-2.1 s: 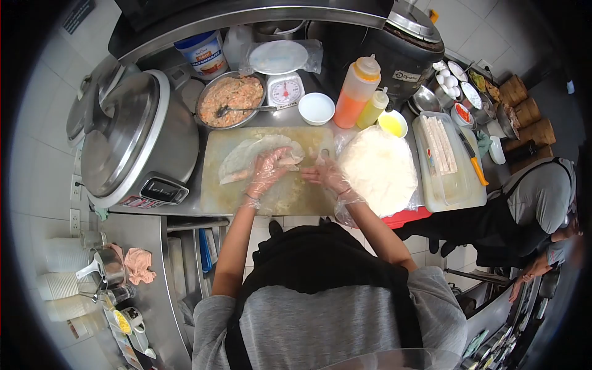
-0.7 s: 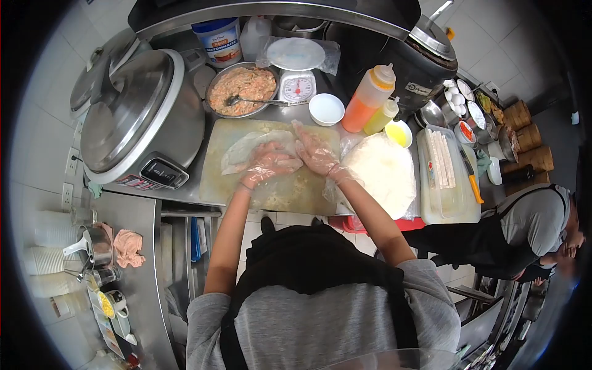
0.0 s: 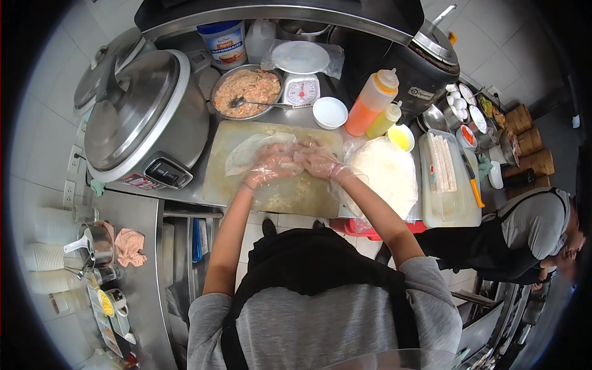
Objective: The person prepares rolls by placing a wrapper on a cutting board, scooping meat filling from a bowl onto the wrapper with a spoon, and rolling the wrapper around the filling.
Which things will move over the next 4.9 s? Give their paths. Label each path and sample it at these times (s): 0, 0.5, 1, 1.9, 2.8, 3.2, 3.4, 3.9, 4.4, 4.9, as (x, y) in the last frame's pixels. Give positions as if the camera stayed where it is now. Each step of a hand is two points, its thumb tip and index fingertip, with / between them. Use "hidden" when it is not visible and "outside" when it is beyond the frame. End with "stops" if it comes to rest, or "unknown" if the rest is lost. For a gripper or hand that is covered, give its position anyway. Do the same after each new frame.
left hand: (292, 176)/(292, 161) (292, 176)/(293, 161) (295, 152)/(273, 121) (322, 125)/(323, 121) (243, 171)/(240, 162) (235, 173)/(235, 169) (235, 168)/(237, 164) (237, 184)/(239, 164) (238, 179)/(232, 156) (239, 178)/(234, 165)
right hand: (300, 159)/(293, 146) (303, 160)/(296, 151) (299, 154)/(299, 136) (298, 174)/(298, 164) (297, 174)/(296, 159) (298, 173)/(294, 156) (298, 172)/(293, 155) (298, 172)/(291, 155) (255, 178)/(249, 163) (252, 173)/(247, 162)

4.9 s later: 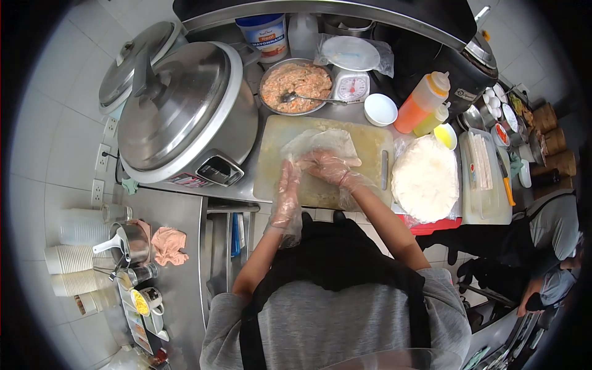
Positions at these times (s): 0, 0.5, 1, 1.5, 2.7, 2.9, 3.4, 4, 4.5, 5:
filled spring roll: (321, 158) (327, 162) (328, 156) (327, 152) (324, 147) (325, 146) (330, 165) stops
left hand: (297, 176)/(289, 161) (303, 173)/(303, 159) (301, 157)/(300, 152) (299, 156)/(300, 148) (297, 158)/(298, 147) (295, 158)/(296, 147) (300, 169)/(300, 162) stops
right hand: (308, 169)/(302, 158) (353, 169)/(353, 158) (356, 155)/(356, 148) (357, 156)/(355, 149) (352, 150)/(347, 140) (353, 149)/(347, 138) (361, 172)/(358, 164) (382, 112)/(382, 112) (335, 152)/(334, 149) (354, 165)/(344, 156)

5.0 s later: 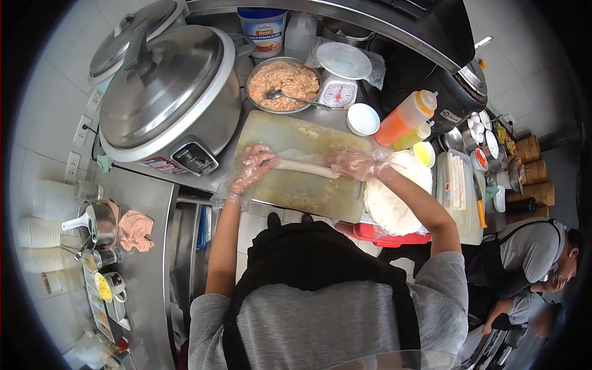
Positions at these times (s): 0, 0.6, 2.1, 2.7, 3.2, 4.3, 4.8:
filled spring roll: (305, 167) (305, 167) (308, 161) (315, 151) (303, 156) (348, 140) (488, 190)
left hand: (274, 166)/(273, 159) (275, 167)/(273, 159) (277, 162)/(276, 152) (299, 163)/(307, 146) (295, 165)/(301, 150) (355, 139)/(351, 128) (405, 170)/(395, 149)
right hand: (330, 170)/(321, 160) (321, 173)/(304, 159) (336, 175)/(337, 164) (326, 160)/(328, 148) (316, 162)/(318, 157) (344, 169)/(349, 139) (478, 192)/(478, 179)

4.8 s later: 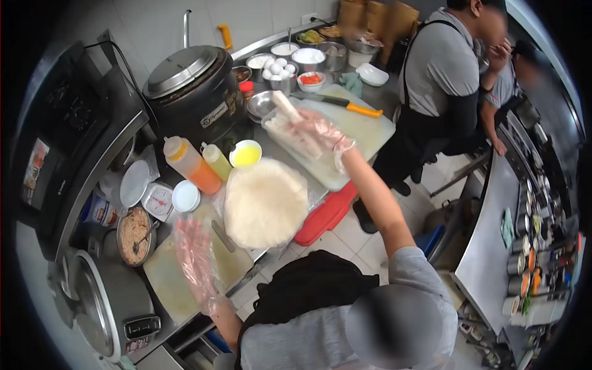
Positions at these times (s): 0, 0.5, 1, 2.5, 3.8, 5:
filled spring roll: (294, 115) (305, 124) stops
round translucent wrapper sheet: hidden hidden hidden (246, 235) (265, 198) (298, 146)
left hand: (178, 236)/(176, 220) (211, 288)/(201, 274) (216, 320)/(202, 300) (150, 272)/(126, 240) (216, 231)/(230, 221) (226, 219)/(242, 211)
right hand: (288, 131)/(282, 119) (304, 120)/(301, 117) (299, 126)/(297, 112) (207, 283)/(222, 231) (249, 216)/(250, 212) (307, 134)/(302, 122)

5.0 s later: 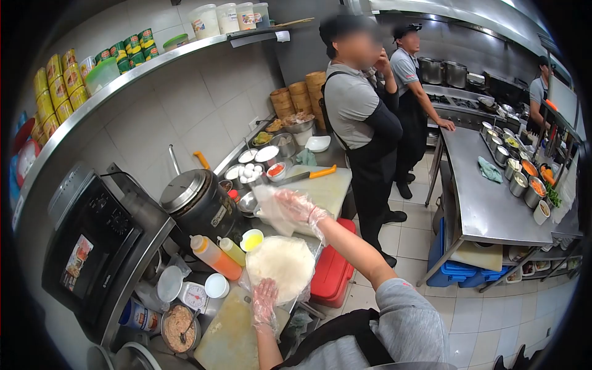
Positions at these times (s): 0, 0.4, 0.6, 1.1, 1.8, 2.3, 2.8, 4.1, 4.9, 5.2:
round translucent wrapper sheet: (280, 210) (273, 278) (270, 283) (270, 290) (239, 337) (218, 318) (237, 335) (237, 336) stops
metal spoon: (190, 326) (190, 326) (190, 326) (190, 326) (190, 326) (190, 326) (190, 326) (190, 326) (174, 308) (180, 311)
left hand: (254, 287)/(265, 279) (248, 298)/(253, 285) (243, 293)/(250, 283) (242, 297)/(250, 291) (225, 354)/(219, 353) (225, 324)/(209, 310) (239, 359)/(221, 350) (215, 347)/(204, 346) (193, 340)/(185, 353) (194, 340)/(186, 351)
right hand: (281, 197)/(276, 193) (274, 248)/(269, 239) (276, 262)/(274, 248) (279, 260)/(279, 252) (239, 266)/(239, 267) (261, 265)/(261, 266) (265, 269)/(265, 270) (212, 321)/(207, 316) (187, 312)/(184, 310) (186, 314)/(188, 312)

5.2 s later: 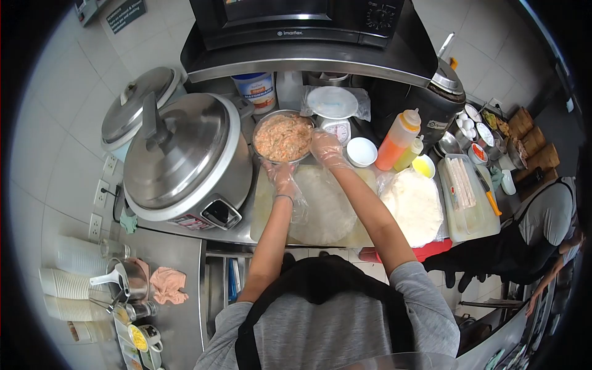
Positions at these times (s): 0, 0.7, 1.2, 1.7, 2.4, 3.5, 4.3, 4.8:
metal spoon: (312, 129) (313, 140) (305, 147) (305, 150) (314, 155) (301, 148) stops
small portion of meat filling: hidden hidden hidden (287, 154) (287, 160) (330, 93) (344, 106) (361, 109)
left hand: (287, 161)/(262, 157) (282, 164)/(262, 155) (283, 161)/(265, 150) (283, 161)/(265, 154) (283, 149)/(303, 147) (342, 95)/(342, 89) (356, 101)/(354, 88) (329, 123)/(327, 110)
right hand: (315, 139)/(316, 139) (312, 143)/(309, 141) (307, 153)/(306, 154) (307, 146)/(299, 150) (338, 161)/(321, 149) (334, 181)/(331, 168) (420, 220)/(423, 210) (363, 189)/(360, 183)

